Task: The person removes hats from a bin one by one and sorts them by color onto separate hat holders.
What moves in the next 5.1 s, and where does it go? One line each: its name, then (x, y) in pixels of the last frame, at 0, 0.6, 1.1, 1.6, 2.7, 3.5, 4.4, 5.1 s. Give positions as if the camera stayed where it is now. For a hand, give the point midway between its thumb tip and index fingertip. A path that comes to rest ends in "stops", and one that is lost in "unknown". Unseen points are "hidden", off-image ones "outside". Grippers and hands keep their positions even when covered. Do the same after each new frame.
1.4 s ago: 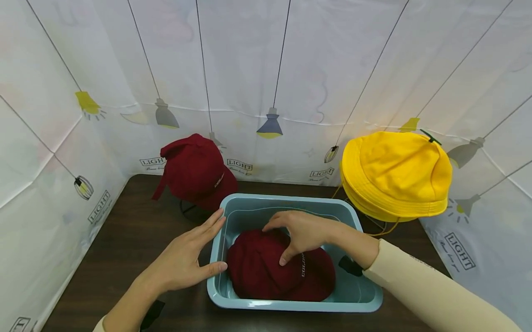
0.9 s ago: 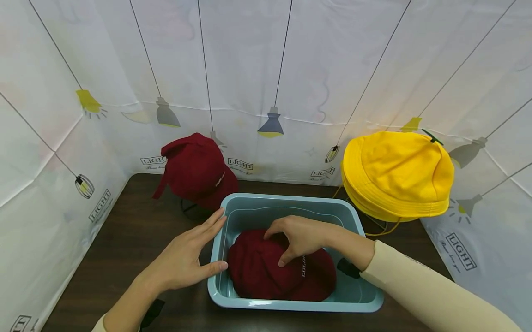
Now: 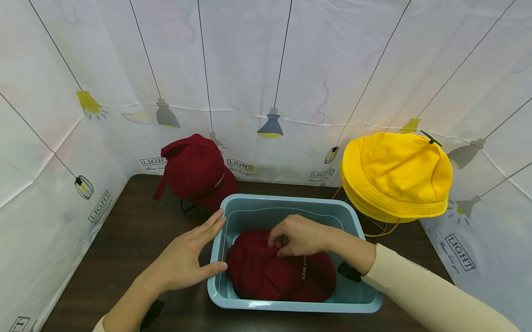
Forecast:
dark red baseball cap: (278, 267) (279, 263) (282, 257) (284, 253) (289, 244) (292, 224) (290, 197) (277, 169)
right hand: (280, 250) (286, 245) (293, 234) (298, 231) (308, 215) (318, 197) (317, 169) (304, 141)

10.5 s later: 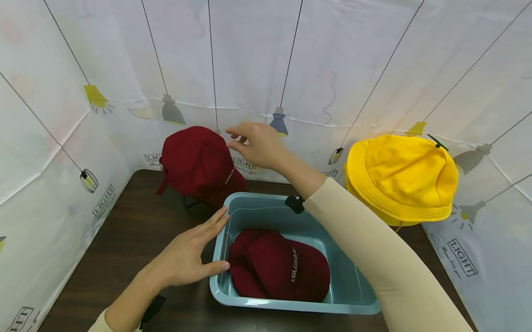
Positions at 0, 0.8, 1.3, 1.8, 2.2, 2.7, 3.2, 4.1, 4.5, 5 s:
right hand: (235, 139) (268, 144) (279, 162) (276, 193) (271, 209) (266, 222) (264, 238) (267, 252) (270, 254) (274, 255)

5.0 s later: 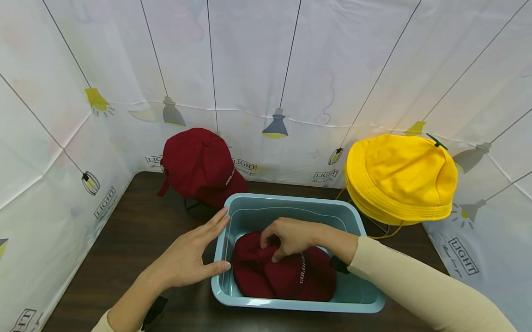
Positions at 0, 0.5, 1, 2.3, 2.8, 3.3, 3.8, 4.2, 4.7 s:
dark red baseball cap: (282, 268) (281, 267) (280, 265) (286, 253) (291, 243) (290, 229) (286, 206) (283, 185) (277, 163)
right hand: (275, 255) (275, 252) (279, 247) (294, 232) (304, 218) (310, 203) (312, 179) (311, 156) (304, 134)

